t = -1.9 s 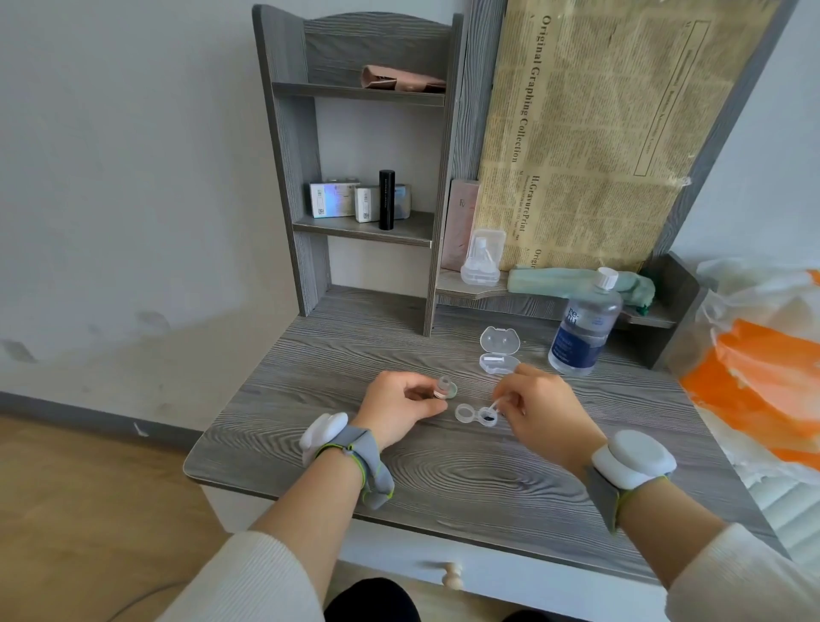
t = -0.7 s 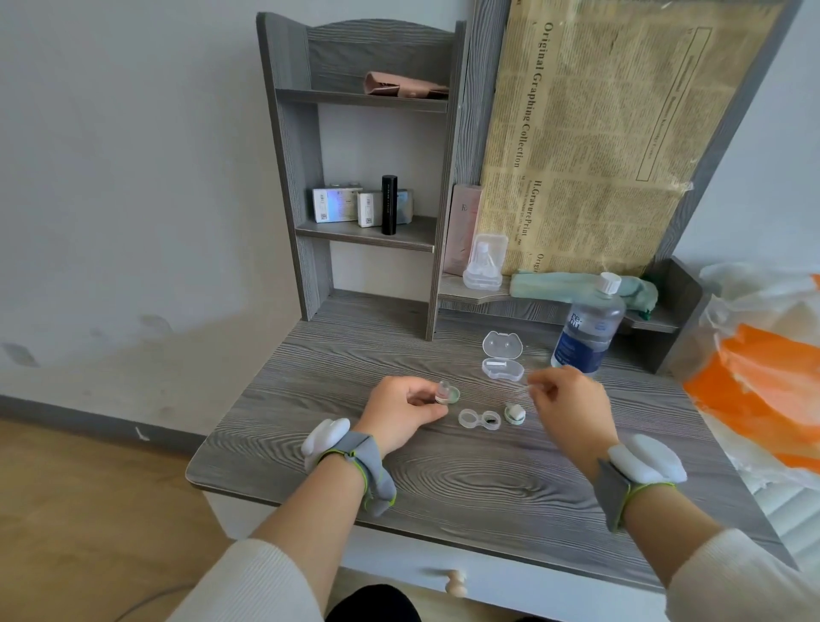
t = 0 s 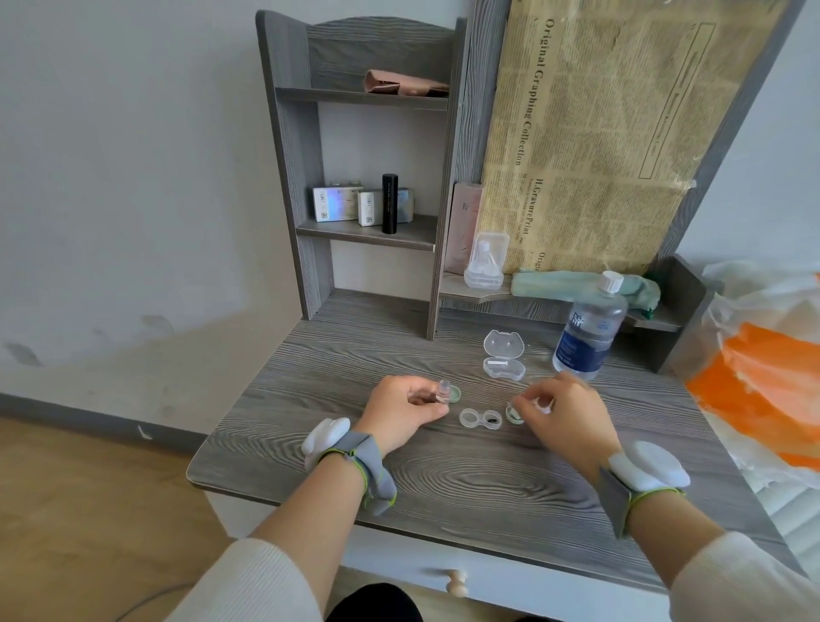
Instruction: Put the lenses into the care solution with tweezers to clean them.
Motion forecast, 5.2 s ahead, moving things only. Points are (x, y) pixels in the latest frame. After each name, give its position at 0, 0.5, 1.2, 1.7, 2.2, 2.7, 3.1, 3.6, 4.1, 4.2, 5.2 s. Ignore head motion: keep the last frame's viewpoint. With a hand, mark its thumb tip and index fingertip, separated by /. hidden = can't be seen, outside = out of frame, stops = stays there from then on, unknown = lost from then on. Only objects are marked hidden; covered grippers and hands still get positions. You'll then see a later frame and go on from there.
white vial cap: (516, 410) (516, 405) (468, 380) (464, 383) (458, 393) stops
right hand: (516, 397)/(523, 401) (508, 404)/(517, 404) (467, 389)/(458, 377) (463, 389)/(455, 380) (454, 390)/(443, 387) (456, 390)/(449, 388) (440, 390)/(470, 392) (441, 386)/(456, 383) (446, 390)/(455, 383) (452, 388)/(446, 379) (451, 384)/(449, 380)

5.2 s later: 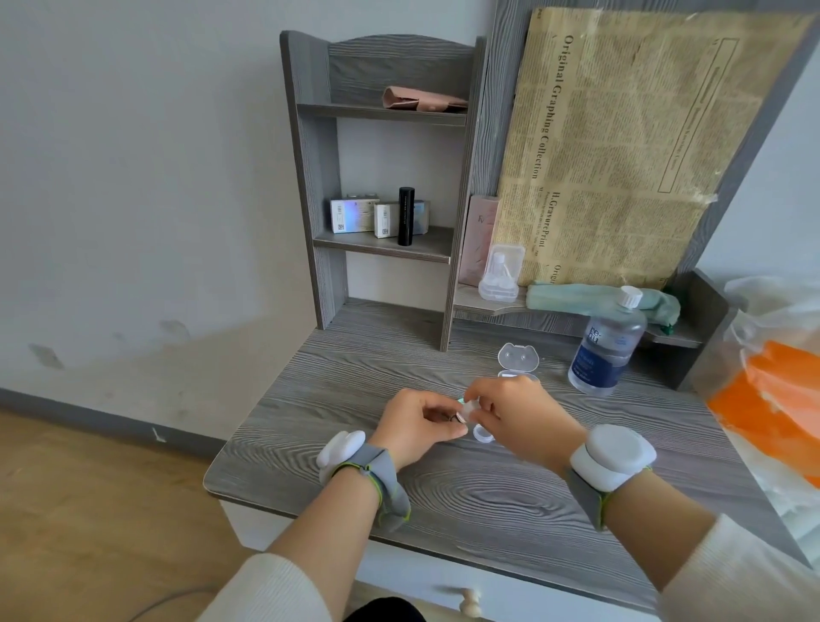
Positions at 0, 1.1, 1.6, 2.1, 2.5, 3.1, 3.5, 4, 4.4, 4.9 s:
small clear lens vial: (463, 414) (467, 407) (459, 391) (463, 407) (460, 409) stops
translucent gray vial cap: hidden (457, 409) (447, 387) (457, 396) (466, 404) (464, 403) (460, 402) stops
left hand: (466, 428)/(468, 409) (465, 423)/(463, 405) (463, 400)/(461, 384) (474, 416)/(460, 402) (477, 421)/(460, 408) (477, 427)/(469, 415) (474, 424)/(459, 411) stops
right hand: (466, 398)/(463, 394) (487, 391)/(476, 392) (482, 405)/(475, 396) (459, 388)/(466, 395) (463, 384)/(469, 394) (463, 389)/(470, 395) (466, 391)/(457, 393) (457, 390)/(465, 398) (460, 393)/(456, 396) (451, 388)/(455, 388)

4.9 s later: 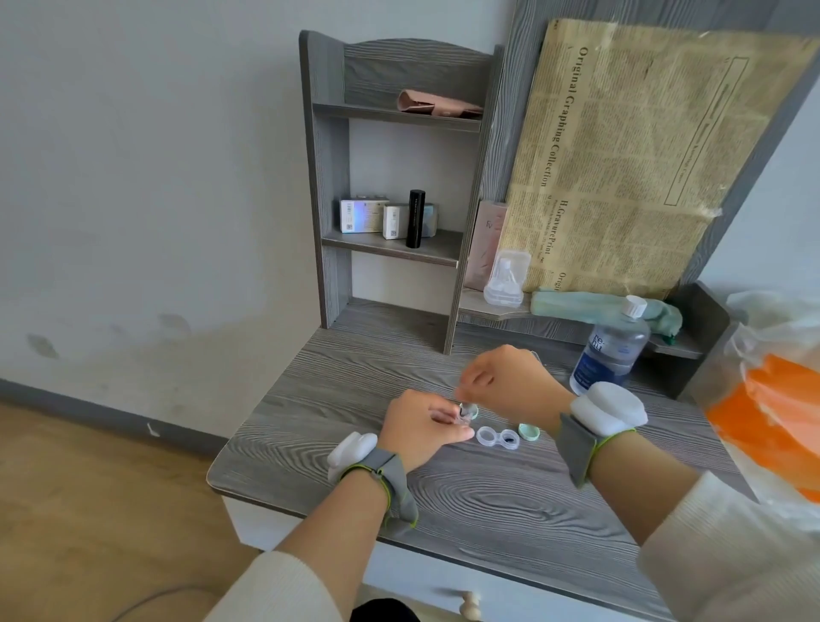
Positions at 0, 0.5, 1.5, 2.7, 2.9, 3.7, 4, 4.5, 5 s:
clear plastic tweezers: hidden hidden hidden hidden hidden (544, 422) (548, 429) (534, 390) (471, 398)
translucent gray vial cap: (460, 405) (463, 406) (465, 403) (523, 418) (533, 421) (528, 429) (528, 429) (528, 429) hidden
right hand: (456, 391)/(459, 391) (465, 396)/(463, 401) (458, 386)/(474, 395) (519, 398)/(519, 398) (536, 425)/(535, 420) (558, 428)/(552, 427) (556, 431)/(550, 431) (531, 394)/(528, 396) (482, 387)/(473, 387)

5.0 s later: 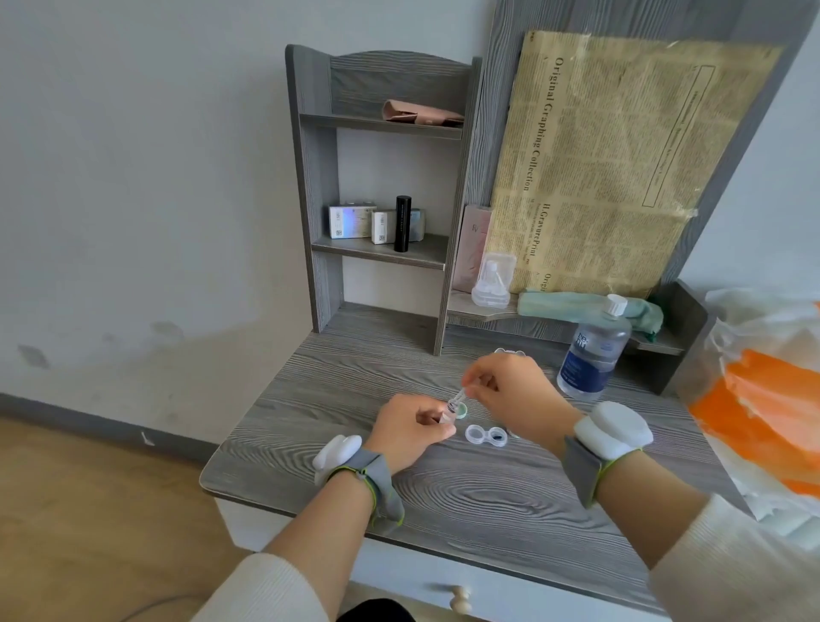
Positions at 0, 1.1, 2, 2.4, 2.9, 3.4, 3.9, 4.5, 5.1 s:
clear plastic tweezers: (459, 396) (462, 400) (458, 401) (460, 403) (463, 400) (465, 400) (479, 404) (480, 423) (474, 425)
dark-tinted contact lens: hidden hidden hidden hidden (461, 409) (462, 408) (475, 412) (478, 432) (472, 434)
right hand: (470, 385)/(461, 386) (473, 381)/(464, 387) (469, 387)/(457, 393) (472, 392)/(453, 396) (469, 382)/(460, 389) (468, 376)/(460, 379) (487, 379)/(479, 383) (492, 404)/(483, 407) (484, 406)/(473, 408)

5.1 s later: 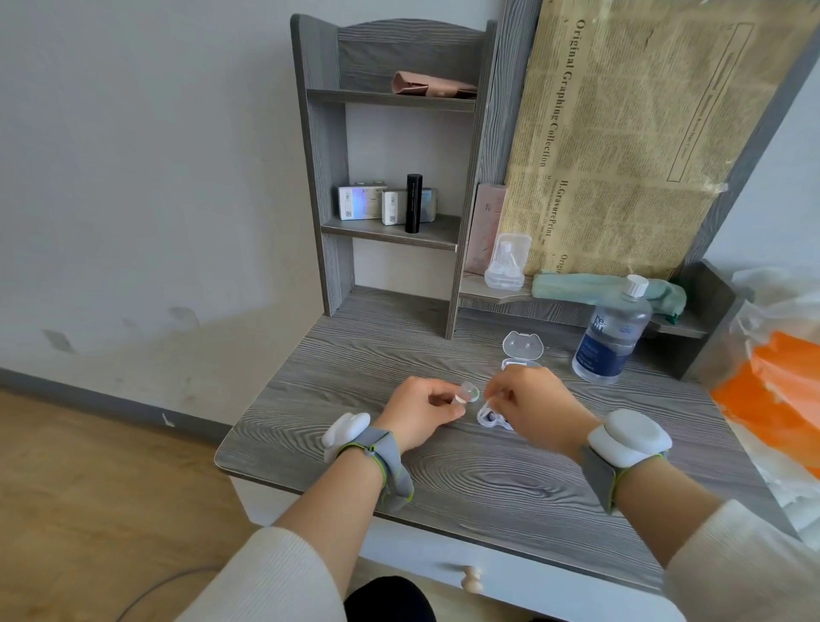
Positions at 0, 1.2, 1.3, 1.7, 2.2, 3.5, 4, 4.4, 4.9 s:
clear plastic tweezers: (486, 408) (489, 409) (490, 409) (491, 409) (490, 410) (535, 393) (533, 392) (530, 397) (534, 388)
translucent gray vial cap: hidden hidden hidden hidden hidden (530, 410) (530, 410) (527, 408) (530, 390)
right hand: (497, 389)/(485, 391) (495, 392)/(492, 403) (494, 390)/(491, 399) (495, 392)/(500, 403) (494, 394)/(495, 404) (552, 389)/(540, 385) (543, 389)/(537, 391) (524, 402)/(530, 403) (526, 388)/(525, 387)

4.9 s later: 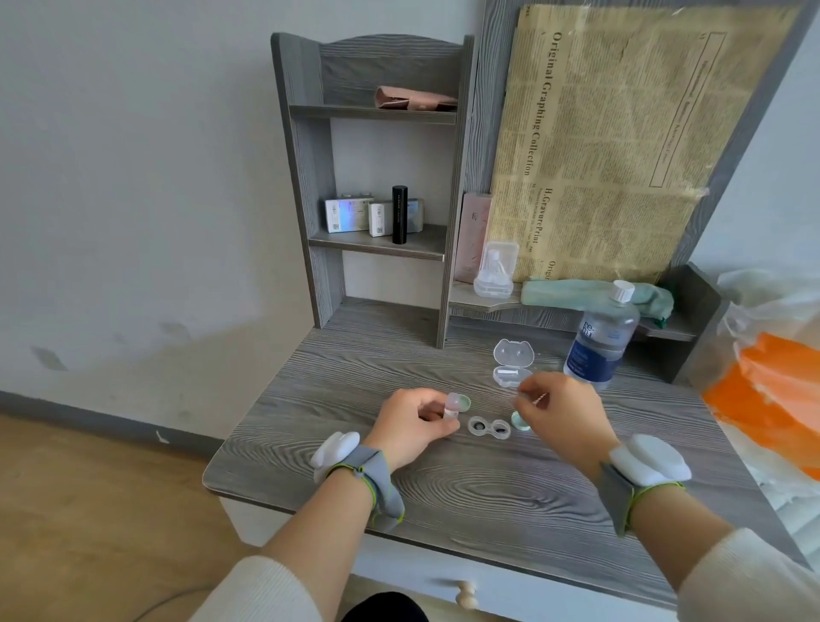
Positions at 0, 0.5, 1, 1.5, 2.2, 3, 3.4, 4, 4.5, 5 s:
clear plastic tweezers: (525, 396) (478, 384) (462, 393) hidden hidden hidden hidden hidden hidden hidden
translucent gray vial cap: (521, 398) (474, 388) (465, 397) hidden hidden hidden hidden (459, 388) (459, 393) (459, 398)
right hand: (517, 396)/(516, 396) (478, 396)/(469, 384) (475, 404)/(461, 390) (465, 407)/(446, 401) (449, 402)/(455, 395) (449, 401)/(474, 403) (458, 402)/(447, 392) (455, 390)/(453, 389) (446, 401)/(459, 399) (454, 400)/(454, 394)

